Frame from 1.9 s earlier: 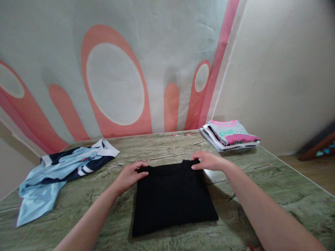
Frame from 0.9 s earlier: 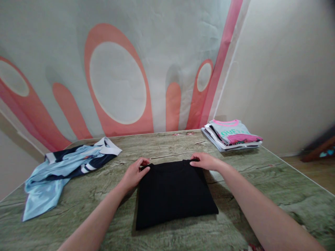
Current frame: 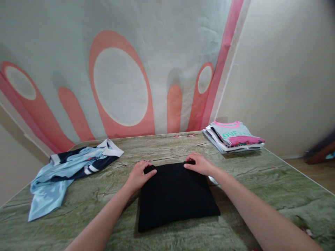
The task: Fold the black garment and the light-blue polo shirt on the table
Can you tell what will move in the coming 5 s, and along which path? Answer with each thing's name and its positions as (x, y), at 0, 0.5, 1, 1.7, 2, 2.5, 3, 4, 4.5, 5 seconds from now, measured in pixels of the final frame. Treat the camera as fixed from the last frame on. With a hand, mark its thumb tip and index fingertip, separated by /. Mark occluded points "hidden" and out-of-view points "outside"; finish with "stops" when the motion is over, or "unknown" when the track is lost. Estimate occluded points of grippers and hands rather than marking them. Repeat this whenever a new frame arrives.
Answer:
black folded garment: (176, 193) (175, 191) (175, 191) (178, 191) (176, 190) (177, 194) (176, 196) (176, 185) (191, 152) (193, 141)
left hand: (156, 171)/(154, 168) (158, 168)/(156, 168) (160, 169)/(162, 166) (168, 178)/(170, 168) (153, 168)/(154, 165) (155, 169)/(153, 172) (154, 172)/(149, 175) (168, 235)/(168, 199) (190, 179)/(184, 159) (193, 162)/(187, 147)
right hand: (185, 166)/(186, 163) (186, 165)/(184, 164) (184, 163)/(182, 163) (180, 166)/(175, 162) (186, 160)/(184, 161) (185, 158)/(190, 165) (185, 158)/(191, 165) (195, 221)/(186, 191) (206, 166)/(198, 154) (208, 155)/(201, 146)

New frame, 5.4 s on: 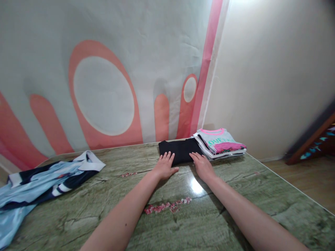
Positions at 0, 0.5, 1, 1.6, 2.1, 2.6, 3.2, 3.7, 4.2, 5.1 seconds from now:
light-blue polo shirt with navy sleeves: (41, 185) (41, 185) (41, 185) (41, 185) (50, 196) (183, 238) (186, 234) (174, 228) (131, 207) (151, 210)
left hand: (179, 169)/(175, 154) (176, 167)/(174, 156) (174, 168)/(173, 156) (128, 176)/(132, 162) (109, 190)/(100, 180) (161, 197)/(163, 181) (161, 195)/(165, 187) (135, 176)/(137, 177) (113, 170)/(115, 170) (82, 174)/(85, 175)
right hand: (198, 162)/(190, 154) (199, 162)/(191, 154) (198, 162)/(189, 154) (187, 174)/(179, 174) (187, 173)/(179, 171) (186, 171)/(180, 169) (186, 170)/(180, 168) (187, 170)/(180, 169) (184, 169)/(181, 169) (198, 157)/(197, 157)

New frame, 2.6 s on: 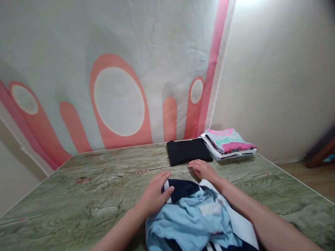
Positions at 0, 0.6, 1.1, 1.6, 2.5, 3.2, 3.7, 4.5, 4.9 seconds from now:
light-blue polo shirt with navy sleeves: (195, 220) (197, 219) (186, 215) (146, 198) (165, 200) (159, 204) (153, 213) (160, 219) (158, 203)
left hand: (173, 190)/(174, 176) (172, 188)/(175, 182) (148, 171)/(150, 172) (129, 165)/(130, 166) (104, 168)/(106, 169) (110, 175)/(112, 167) (104, 179)/(109, 170) (133, 185)/(133, 184) (136, 172)/(134, 168)
right hand: (195, 168)/(188, 167) (195, 168)/(189, 166) (195, 168)/(189, 166) (193, 167)/(189, 167) (206, 155)/(205, 155) (209, 157)/(205, 156) (189, 183)/(189, 188) (196, 175)/(191, 177) (194, 169)/(188, 169)

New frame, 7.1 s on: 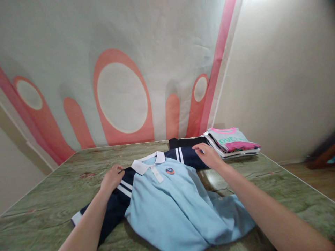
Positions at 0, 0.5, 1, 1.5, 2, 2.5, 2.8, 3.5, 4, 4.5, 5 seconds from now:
light-blue polo shirt with navy sleeves: (175, 202) (176, 202) (175, 200) (172, 198) (178, 198) (167, 196) (162, 193) (153, 178) (153, 177) (160, 182) (164, 184)
left hand: (124, 170)/(124, 169) (125, 170)/(125, 170) (127, 169)/(126, 169) (150, 156)/(152, 153) (170, 158)/(167, 157) (149, 139)/(148, 140) (133, 149)/(136, 146) (117, 174)/(118, 166) (119, 187)/(123, 176) (138, 199)/(138, 183) (155, 218)/(161, 195)
right hand: (197, 150)/(192, 148) (197, 170)/(193, 168) (200, 171)/(202, 173) (199, 168)/(199, 166) (198, 167)/(198, 167) (198, 188)/(194, 187) (219, 182)/(215, 183) (200, 178)/(196, 183) (166, 214)/(169, 198) (202, 173)/(200, 181) (198, 182)/(202, 185)

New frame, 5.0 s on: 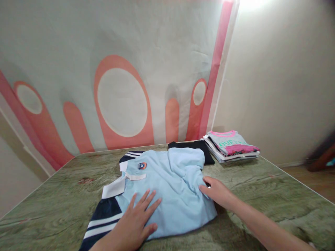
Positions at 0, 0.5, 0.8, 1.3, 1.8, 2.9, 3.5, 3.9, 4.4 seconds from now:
light-blue polo shirt with navy sleeves: (165, 190) (167, 190) (167, 189) (173, 197) (173, 191) (172, 192) (171, 192) (169, 190) (169, 186)
left hand: (156, 227)/(162, 201) (161, 228)/(166, 202) (161, 229)/(166, 202) outside/(164, 225) unknown
right hand: (200, 187)/(203, 190) (204, 171)/(194, 174) (206, 169)/(197, 168) (230, 179)/(227, 177) (194, 152)/(192, 147) (202, 146)/(204, 150) (197, 146)/(200, 153) (197, 145)/(198, 147) (207, 138)/(206, 138)

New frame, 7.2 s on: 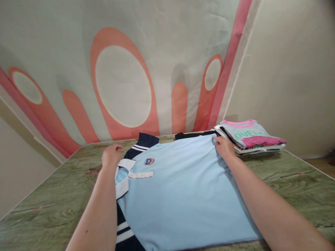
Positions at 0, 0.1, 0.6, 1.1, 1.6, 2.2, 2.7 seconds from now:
left hand: (123, 149)/(123, 148) (130, 147)/(133, 146) (142, 152)/(141, 146) (141, 151)/(139, 144) (126, 168)/(129, 160) (116, 174)/(113, 178) (112, 174)/(109, 178)
right hand: (218, 142)/(213, 138) (218, 142)/(212, 138) (222, 137)/(217, 132) (222, 211)/(211, 192) (238, 162)/(238, 168) (231, 163)/(232, 167) (236, 163)/(237, 165)

